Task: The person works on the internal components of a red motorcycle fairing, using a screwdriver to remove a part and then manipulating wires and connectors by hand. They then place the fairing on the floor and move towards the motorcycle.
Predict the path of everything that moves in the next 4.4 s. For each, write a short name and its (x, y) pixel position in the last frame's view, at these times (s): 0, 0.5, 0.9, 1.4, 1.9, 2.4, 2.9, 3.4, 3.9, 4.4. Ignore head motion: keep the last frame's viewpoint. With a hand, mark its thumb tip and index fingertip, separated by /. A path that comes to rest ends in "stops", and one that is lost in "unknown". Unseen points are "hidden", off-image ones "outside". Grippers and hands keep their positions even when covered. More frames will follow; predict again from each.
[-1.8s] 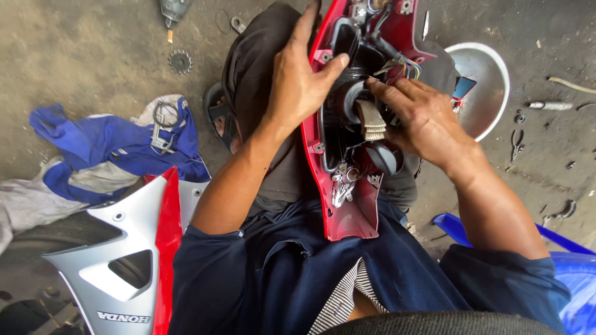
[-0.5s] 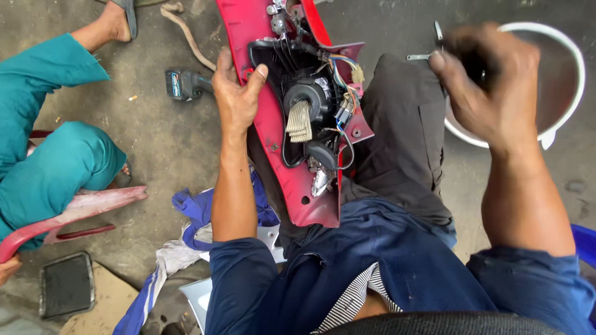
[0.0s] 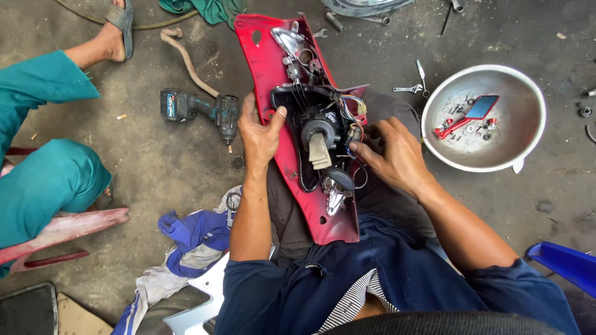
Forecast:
red motorcycle headlight fairing: (307, 128) (321, 131) (326, 131) (326, 132) (327, 148) (316, 144) (316, 144) (316, 144) (316, 144) (325, 142)
wiring harness with connectors and bulb sockets: (352, 114) (353, 124) (329, 158) (339, 138) (351, 166) (345, 148) (356, 136) (344, 138) (340, 129) (384, 123)
left hand: (284, 106)/(266, 88) (298, 114)/(282, 93) (297, 113)/(281, 94) (299, 119)/(281, 98) (295, 132)/(272, 116) (326, 190)/(311, 181) (327, 185)/(323, 183) (301, 174)/(307, 172) (316, 193)/(314, 181) (357, 225)/(359, 202)
right hand: (352, 146)/(370, 136) (360, 148)/(368, 137) (355, 170)/(357, 157) (370, 159)/(370, 149) (382, 181)/(382, 170) (367, 166)/(366, 165) (376, 164)/(373, 168) (374, 158)/(373, 163) (347, 130)/(348, 124) (382, 129)/(395, 111)

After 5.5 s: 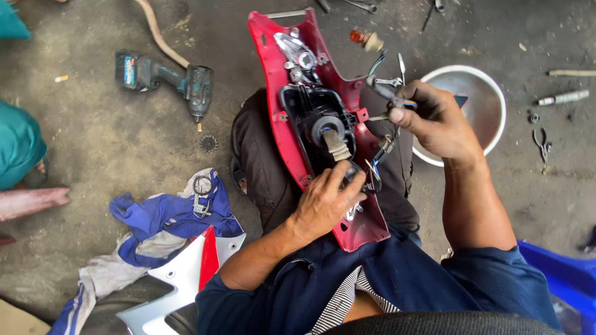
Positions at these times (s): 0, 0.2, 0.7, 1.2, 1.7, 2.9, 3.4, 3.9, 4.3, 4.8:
red motorcycle headlight fairing: (317, 128) (321, 129) (322, 125) (323, 130) (325, 133) (332, 133) (329, 129) (329, 130) (334, 127) (343, 127)
wiring harness with connectors and bulb sockets: (399, 104) (370, 104) (353, 95) (343, 96) (331, 86) (355, 118) (357, 121) (365, 126) (371, 123) (366, 117)
left hand: (365, 193)/(363, 173) (340, 173)/(332, 154) (271, 62)/(274, 43) (284, 66)/(283, 32) (291, 85)/(284, 36) (295, 83)/(289, 29) (295, 85)/(288, 39) (295, 86)/(300, 65) (304, 78)/(305, 47) (318, 74)/(308, 26)
right hand: (390, 111)/(394, 101) (352, 109)/(356, 95) (338, 92)/(350, 85) (340, 99)/(348, 102) (319, 90)/(323, 68) (312, 59)/(321, 54) (308, 57)/(318, 56) (324, 56)/(326, 50) (333, 51)/(337, 46) (339, 52)/(339, 48)

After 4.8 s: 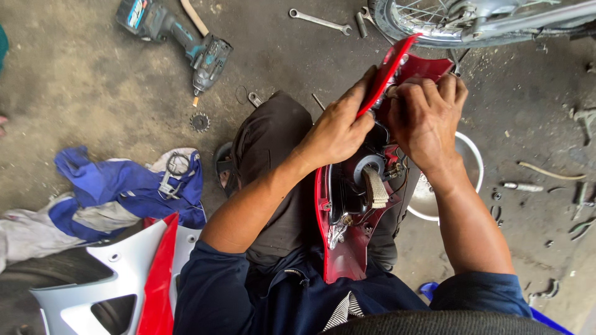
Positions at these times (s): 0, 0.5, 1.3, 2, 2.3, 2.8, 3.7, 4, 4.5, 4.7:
red motorcycle headlight fairing: (365, 166) (361, 168) (359, 167) (358, 167) (358, 168) (360, 169) (344, 165) (348, 165) (355, 165) (349, 167)
left hand: (371, 113)/(377, 63) (378, 115)/(384, 63) (380, 114)/(386, 64) (373, 111)/(379, 64) (373, 109)/(381, 63) (372, 113)/(383, 63) (337, 132)/(332, 136) unknown
right hand: (394, 97)/(397, 94) (399, 97)/(407, 96) (371, 106)/(411, 99) (389, 93)/(401, 94) (386, 95)/(397, 85) (387, 90)/(395, 79) (375, 209)/(379, 207) (348, 230)/(355, 223) (342, 225)/(343, 213) (338, 225)/(339, 213)

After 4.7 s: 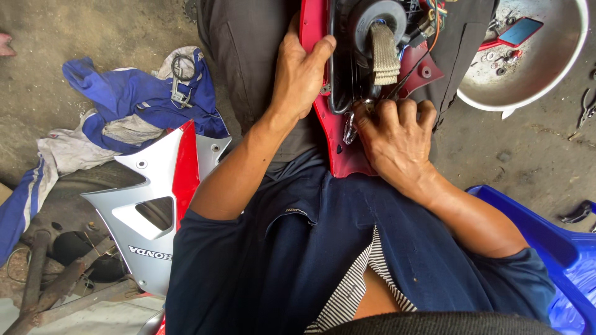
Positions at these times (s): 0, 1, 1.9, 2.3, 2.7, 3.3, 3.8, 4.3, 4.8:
red motorcycle headlight fairing: (374, 33) (350, 5) (342, 11) outside outside outside outside outside (353, 8)
yellow and red screwdriver: hidden (504, 46) (508, 45) (510, 44) (561, 35) outside (353, 77) (357, 94) (338, 92)
left hand: (328, 40)/(325, 32) (352, 87)/(338, 51) (321, 71)/(305, 53) (319, 59)/(290, 31) (322, 56)/(291, 28) (323, 57)/(298, 24) (326, 63)/(296, 15) (332, 64)/outside (328, 59)/outside
right hand: (361, 119)/(362, 104) (393, 147)/(405, 151) (427, 48)/(426, 47) (496, 56)/(500, 50) (571, 92)/(583, 54) (497, 20)/outside (398, 132)/(413, 112) (403, 143)/(423, 125) (404, 136)/(386, 134)

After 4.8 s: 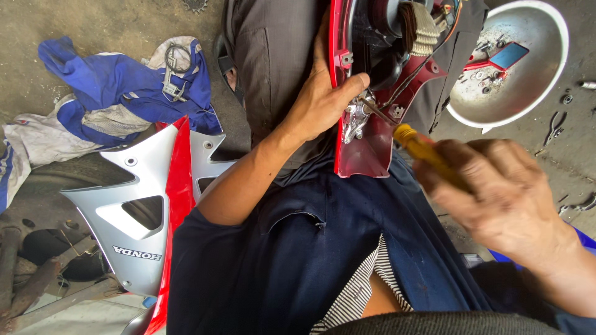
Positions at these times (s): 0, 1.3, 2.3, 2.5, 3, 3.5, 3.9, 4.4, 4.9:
red motorcycle headlight fairing: (391, 33) (382, 21) (307, 16) outside outside outside outside outside outside
yellow and red screwdriver: (412, 141) (480, 192) (428, 135) (398, 138) hidden hidden hidden outside outside
left hand: (359, 79)/(329, 13) (342, 92)/(333, 28) (310, 84)/(315, 43) (314, 69)/(315, 29) unknown
right hand: (438, 169)/(420, 165) (480, 230)/(514, 209) (443, 139)/(425, 149) (403, 148)/(393, 152) unknown

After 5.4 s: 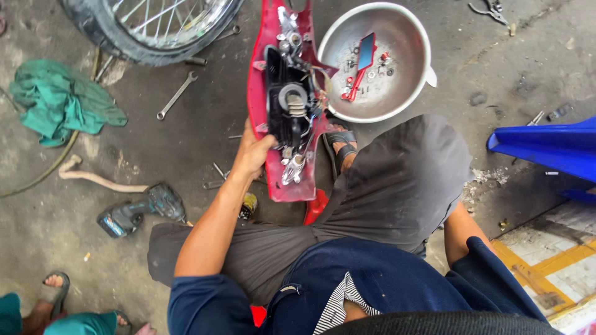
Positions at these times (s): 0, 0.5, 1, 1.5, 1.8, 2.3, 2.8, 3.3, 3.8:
red motorcycle headlight fairing: (289, 98) (345, 78) outside (368, 71) stops
left hand: (277, 144)/(265, 117) (336, 103)/(324, 69) (229, 49)/(189, 14) (238, 14)/outside (159, 88)/(161, 58) (22, 9)/outside outside outside outside
right hand: (431, 166)/(432, 164) (432, 206)/(438, 196) (417, 102)/(423, 100) (420, 62)/(425, 55) outside outside outside unknown

